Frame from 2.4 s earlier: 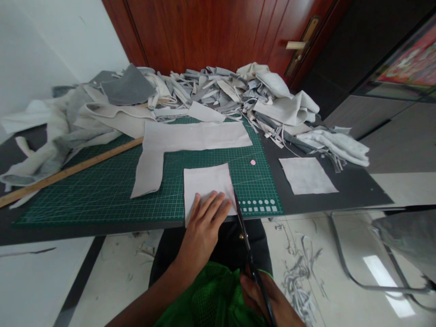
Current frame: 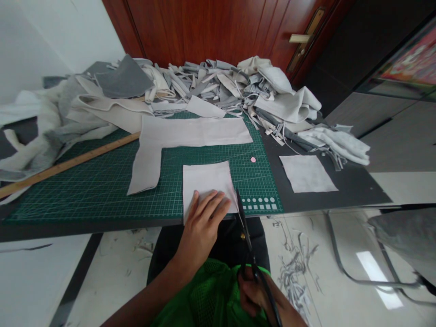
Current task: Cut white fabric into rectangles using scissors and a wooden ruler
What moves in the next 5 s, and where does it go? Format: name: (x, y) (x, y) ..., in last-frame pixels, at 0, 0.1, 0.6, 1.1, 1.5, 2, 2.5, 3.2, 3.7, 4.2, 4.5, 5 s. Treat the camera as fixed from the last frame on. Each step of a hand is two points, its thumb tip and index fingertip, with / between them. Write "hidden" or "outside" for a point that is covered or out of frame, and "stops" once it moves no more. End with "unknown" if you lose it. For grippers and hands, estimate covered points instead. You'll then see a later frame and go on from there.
white fabric square: (209, 190) (211, 191) (214, 194) (214, 196) (215, 195) (216, 194) (216, 195) (216, 194) (216, 194) (215, 194) (216, 196) (220, 201)
left hand: (216, 214)/(231, 204) (217, 216)/(232, 206) (219, 219)/(236, 211) (220, 220)/(238, 212) (221, 220)/(238, 212) (221, 220)/(239, 212) (222, 220)/(239, 213) (223, 220)/(239, 212) (224, 220)/(240, 212) (206, 219)/(223, 209) (210, 221)/(227, 212) (214, 226)/(231, 220)
right hand: (241, 278)/(242, 296) (242, 278)/(244, 297) (242, 267)/(243, 283) (243, 265)/(244, 277) (242, 265)/(241, 276) (241, 264)/(243, 281) (240, 263)/(245, 285) (240, 264)/(241, 284) (240, 261)/(245, 287) (241, 259)/(251, 288) (244, 256)/(251, 285) (246, 248)/(248, 276)

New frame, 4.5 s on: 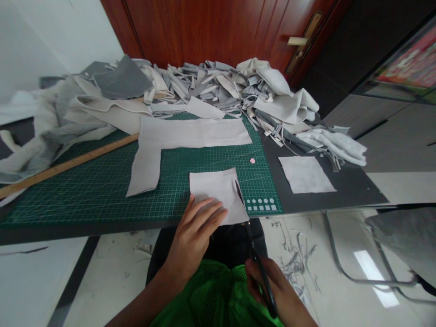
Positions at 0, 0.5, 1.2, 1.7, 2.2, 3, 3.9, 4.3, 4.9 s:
black tailor scissors: (251, 238) (252, 239) (252, 239) (251, 239) (251, 239) (251, 240) (258, 234) (263, 202) (258, 163)
white fabric square: (216, 197) (220, 202) (220, 202) (219, 202) (219, 202) (220, 206) (224, 210) (198, 179) (195, 168)
left hand: (210, 222)/(227, 213) (214, 227)/(231, 221) (215, 226)/(232, 221) (214, 227)/(231, 221) (214, 227)/(231, 221) (216, 230)/(232, 226) (219, 236)/(234, 232) (195, 202)/(208, 197) (185, 189)/(200, 176)
right hand: (245, 257)/(251, 286) (246, 249)/(248, 277) (250, 251)/(245, 269) (248, 252)/(244, 277) (244, 250)/(243, 280) (248, 245)/(242, 268) (247, 241)/(248, 268) (262, 220)/(261, 245) (253, 178)/(262, 198)

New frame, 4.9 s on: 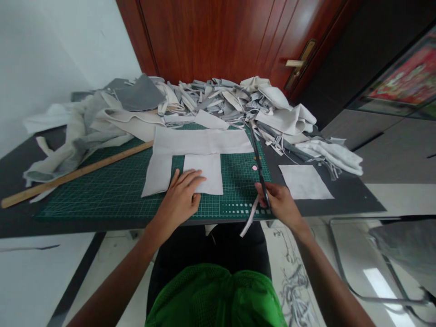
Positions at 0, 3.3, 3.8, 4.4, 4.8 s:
black tailor scissors: (260, 170) (281, 183) (325, 166) (285, 174) (253, 138)
white fabric square: (203, 174) (202, 173) (202, 173) (202, 173) (209, 180)
thin white fabric strip: (251, 215) (253, 149) (332, 104) hidden hidden
left hand: (193, 193)/(206, 181) (195, 193)/(204, 187) (195, 191)/(203, 184) (195, 191)/(202, 186) (190, 195)/(202, 196)
right hand: (255, 183)/(263, 202) (287, 200)/(285, 217) (315, 186)/(302, 201) (267, 197)/(267, 205) (241, 161)/(239, 161)

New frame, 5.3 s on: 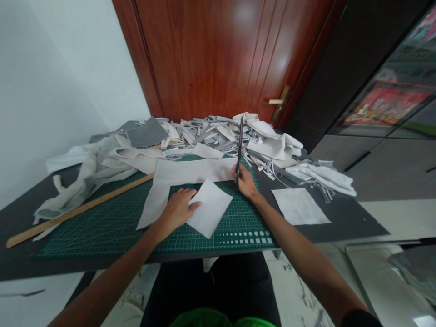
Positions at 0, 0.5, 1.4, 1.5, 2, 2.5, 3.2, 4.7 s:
black tailor scissors: (239, 156) (257, 162) (248, 157) (244, 157) (248, 160) (248, 161) (239, 165) (251, 162)
white fabric square: (208, 207) (203, 173) (189, 186) (196, 188) (205, 188) (205, 187) (211, 190) (203, 188)
left hand: (199, 202)/(198, 199) (199, 171)/(195, 168) (190, 176)/(192, 169) (194, 179)/(194, 170) (203, 176)/(200, 174) (204, 178)/(204, 170) (207, 181)/(208, 178) (200, 176)/(200, 175)
right hand: (230, 173)/(232, 171) (242, 165)/(238, 170) (248, 160)/(238, 172) (242, 163)/(234, 175) (228, 171)/(231, 174) (224, 179)/(229, 175) (223, 178)/(221, 185) (236, 166)/(235, 177)

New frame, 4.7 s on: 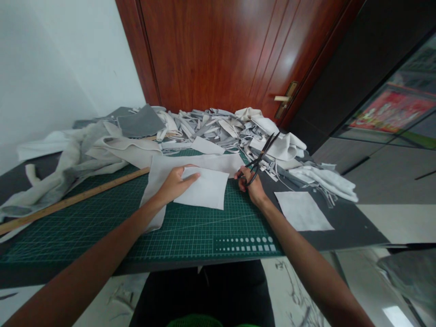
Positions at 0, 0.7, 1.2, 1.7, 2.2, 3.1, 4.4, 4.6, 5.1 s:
black tailor scissors: (257, 162) (247, 164) (258, 170) (250, 162) (225, 164) (229, 168) (235, 162) stops
white fabric square: (202, 187) (207, 195) (218, 180) (204, 171) (168, 147) (191, 106) (209, 112) stops
left hand: (200, 174)/(199, 173) (206, 178)/(206, 177) (213, 181)/(217, 180) (209, 178)/(206, 178) (182, 158)/(176, 166) (196, 117)/(188, 112) (213, 120)/(206, 124) stops
right hand: (240, 165)/(237, 177) (222, 188)/(228, 182) (231, 175)/(236, 174) (229, 175)/(232, 180) (223, 188)/(230, 189) (228, 183)/(226, 188) (233, 175)/(229, 184) stops

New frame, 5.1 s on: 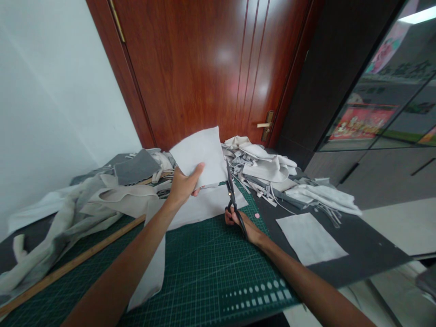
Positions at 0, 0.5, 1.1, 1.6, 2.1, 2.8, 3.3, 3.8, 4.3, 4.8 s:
white fabric square: (201, 158) (201, 158) (200, 159) (200, 158) (199, 158) (199, 158) (197, 159) (198, 167) stops
left hand: (204, 165)/(199, 168) (204, 164)/(199, 169) (202, 164)/(199, 170) (202, 164)/(198, 169) (202, 164)/(196, 167) (202, 164)/(197, 169) (202, 167)/(197, 173) (203, 174)/(198, 178) (202, 173)/(197, 177) (200, 171)/(196, 175)

